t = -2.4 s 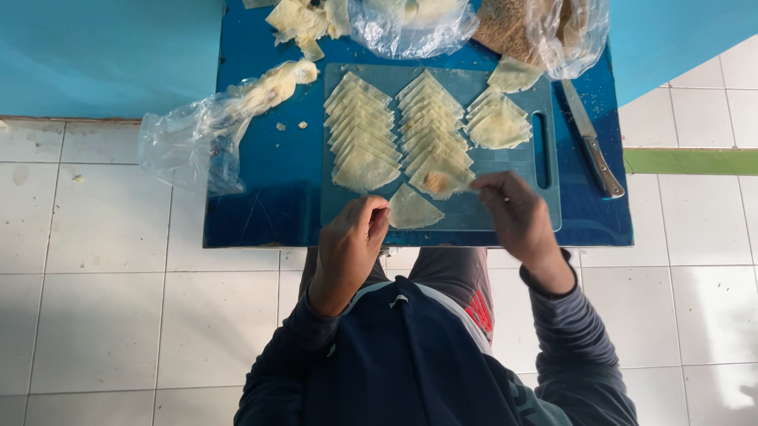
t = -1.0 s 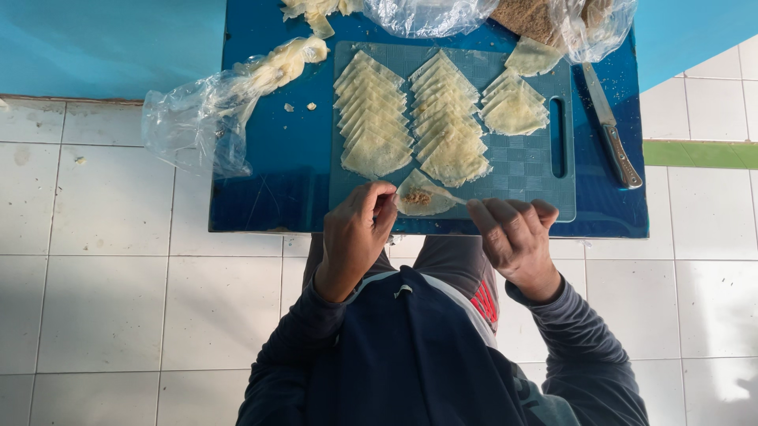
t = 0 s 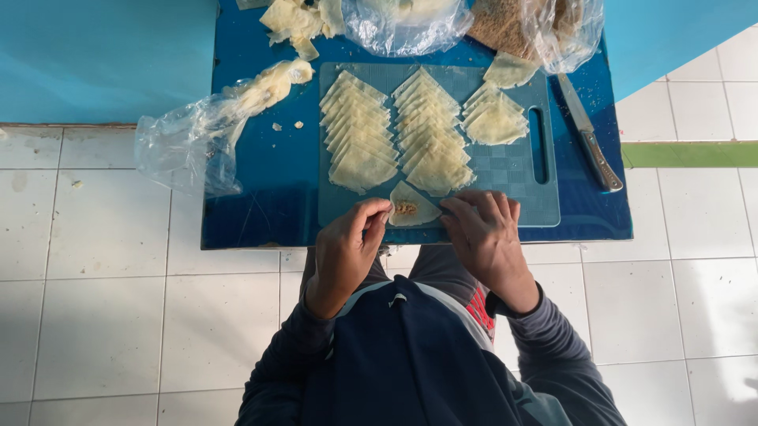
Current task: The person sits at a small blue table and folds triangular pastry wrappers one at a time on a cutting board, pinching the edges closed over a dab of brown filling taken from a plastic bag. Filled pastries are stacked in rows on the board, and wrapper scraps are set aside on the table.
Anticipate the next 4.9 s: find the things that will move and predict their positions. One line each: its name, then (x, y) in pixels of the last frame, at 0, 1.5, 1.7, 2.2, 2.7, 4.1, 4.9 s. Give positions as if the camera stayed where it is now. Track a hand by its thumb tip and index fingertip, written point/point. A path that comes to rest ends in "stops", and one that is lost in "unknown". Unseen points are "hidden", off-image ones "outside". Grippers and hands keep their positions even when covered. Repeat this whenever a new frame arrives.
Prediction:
left hand: (387, 215)/(384, 202) (401, 226)/(399, 209) (403, 225)/(402, 206) (403, 228)/(400, 212) (398, 218)/(397, 212) (399, 215)/(388, 210) (397, 218)/(391, 210)
right hand: (446, 222)/(447, 203) (419, 233)/(413, 212) (417, 223)/(412, 208) (415, 227)/(410, 215) (413, 217)/(413, 208) (408, 222)/(411, 213) (409, 222)/(405, 207)

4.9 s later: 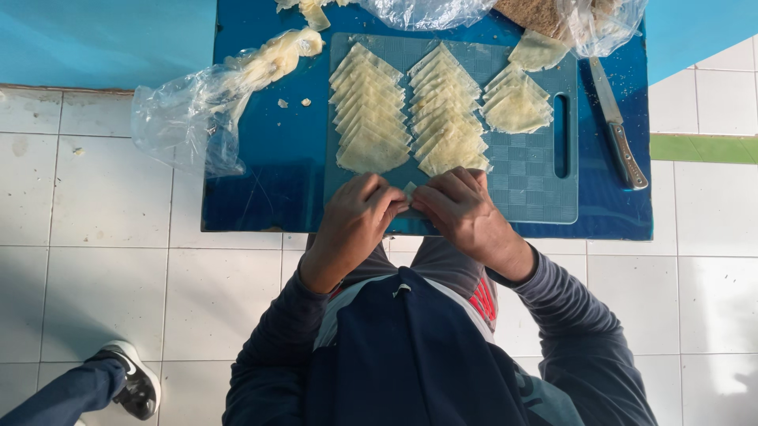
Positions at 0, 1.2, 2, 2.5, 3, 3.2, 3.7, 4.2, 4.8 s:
pale triangular pastry wrapper: (410, 194) (406, 193) (434, 219) (430, 252) hidden hidden hidden hidden hidden
pale triangular pastry wrapper: (371, 151) (371, 151) (371, 151) (371, 151) (371, 151) (371, 151) (371, 151) (362, 145) (416, 189)
left hand: (406, 206)/(400, 198) (393, 198)/(399, 179) (399, 212)/(394, 183) (379, 196)/(377, 182) (343, 184)/(343, 171) (345, 178)/(329, 160) (346, 161)/(334, 160) (358, 154)/(348, 155) (398, 185)/(399, 165)
right hand: (418, 211)/(415, 196) (421, 212)/(416, 180) (438, 232)/(437, 211) (433, 255)/(452, 249) (405, 208)/(399, 195) (413, 213)/(407, 205) (396, 215)/(394, 195) (370, 157)/(373, 146) (436, 184)/(433, 173)

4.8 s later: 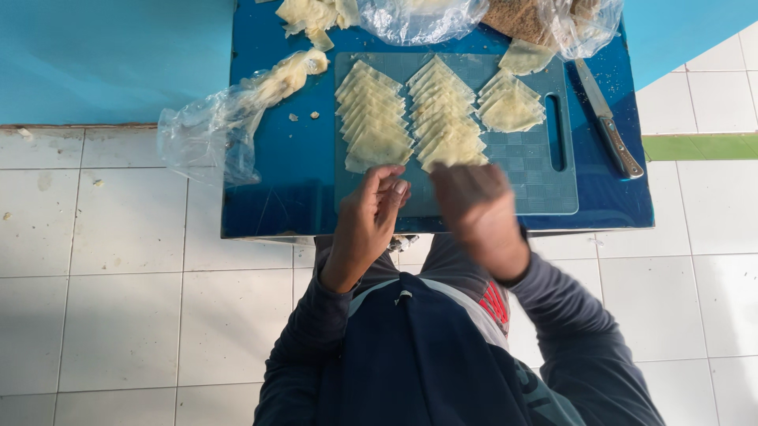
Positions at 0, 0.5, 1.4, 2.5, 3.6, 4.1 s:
small clear plastic spoon: hidden hidden hidden (593, 12) (438, 194) (493, 175)
right hand: (439, 182)/(436, 172) (570, 114)/(563, 112) (591, 27)/(588, 20) (614, 22)/(609, 20) (463, 210)/(452, 190) (517, 178)/(506, 176)

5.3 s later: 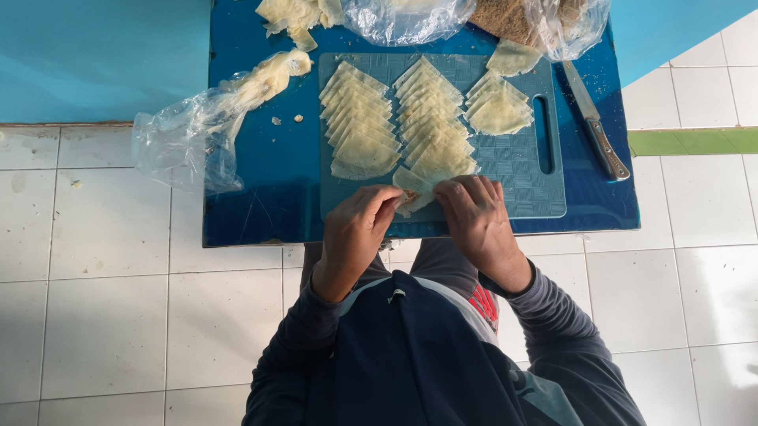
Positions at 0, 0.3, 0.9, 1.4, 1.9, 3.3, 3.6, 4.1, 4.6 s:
left hand: (399, 200)/(396, 189) (402, 200)/(399, 189) (403, 200)/(398, 188) (404, 200)/(397, 190) (405, 222)/(403, 198) (406, 204)/(401, 196) (404, 207)/(399, 198) (402, 201)/(394, 196) (401, 198)/(393, 190)
right hand: (439, 197)/(439, 189) (433, 196)/(428, 188) (429, 199)/(425, 182) (412, 204)/(412, 189) (420, 217)/(414, 198) (416, 217)/(412, 204) (413, 210)/(411, 201) (410, 210)/(408, 199) (407, 207)/(408, 194)

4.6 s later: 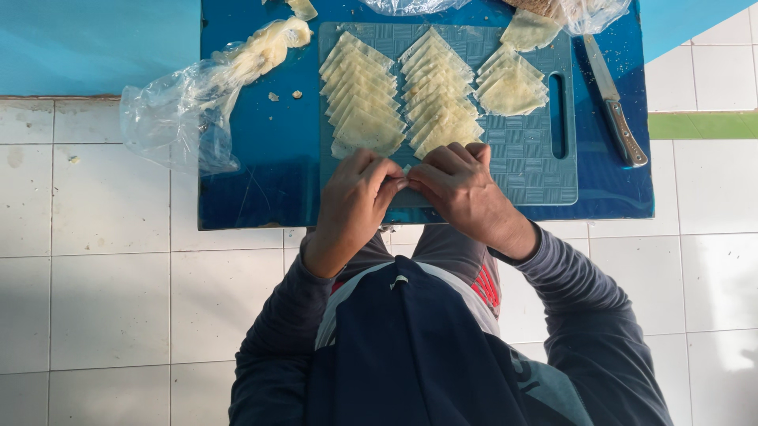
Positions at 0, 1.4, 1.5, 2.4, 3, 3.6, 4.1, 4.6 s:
pale triangular pastry wrapper: (365, 136) (365, 136) (365, 136) (365, 136) (365, 136) (367, 117) (434, 155) (428, 182)
left hand: (405, 182)/(396, 174) (402, 178)/(397, 168) (405, 183)/(399, 168) (337, 153)/(317, 140) (338, 149)/(328, 148) (344, 136)/(340, 125) (404, 171)/(401, 149) (407, 178)/(398, 158)
right hand: (411, 191)/(413, 178) (417, 187)/(414, 164) (418, 191)/(417, 170) (428, 209)/(425, 201) (432, 238)/(422, 212) (378, 113)/(379, 106) (443, 159)/(443, 147) (578, 105)/(570, 106)

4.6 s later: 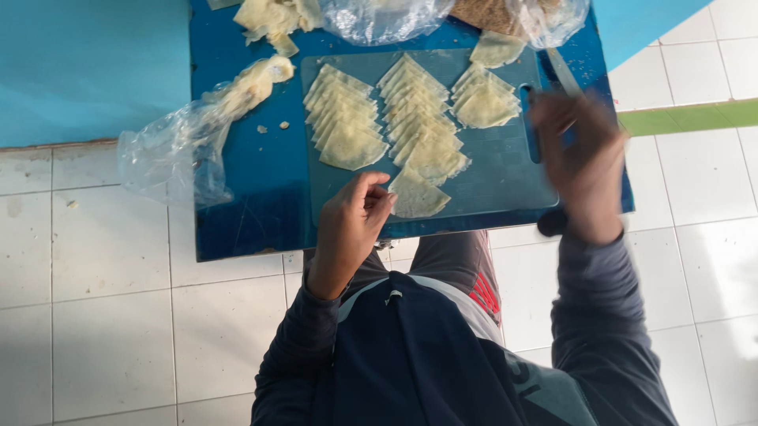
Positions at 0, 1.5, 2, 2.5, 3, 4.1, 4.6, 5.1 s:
small clear plastic spoon: hidden (550, 7) outside (475, 138) (436, 198) hidden hidden hidden
left hand: (395, 195)/(385, 176) (388, 195)/(379, 188) (390, 195)/(381, 188) (392, 201)/(382, 193) (392, 200)/(382, 194) (393, 200)/(387, 191) (401, 204)/(399, 191) (402, 206)/(401, 192)
right hand: (548, 112)/(540, 114) (574, 14)/(567, 13) (590, 14)/(579, 13) (518, 147)/(505, 143) (467, 201)/(459, 195) (574, 30)/outside (446, 206)/(444, 194) (442, 204)/(438, 197)

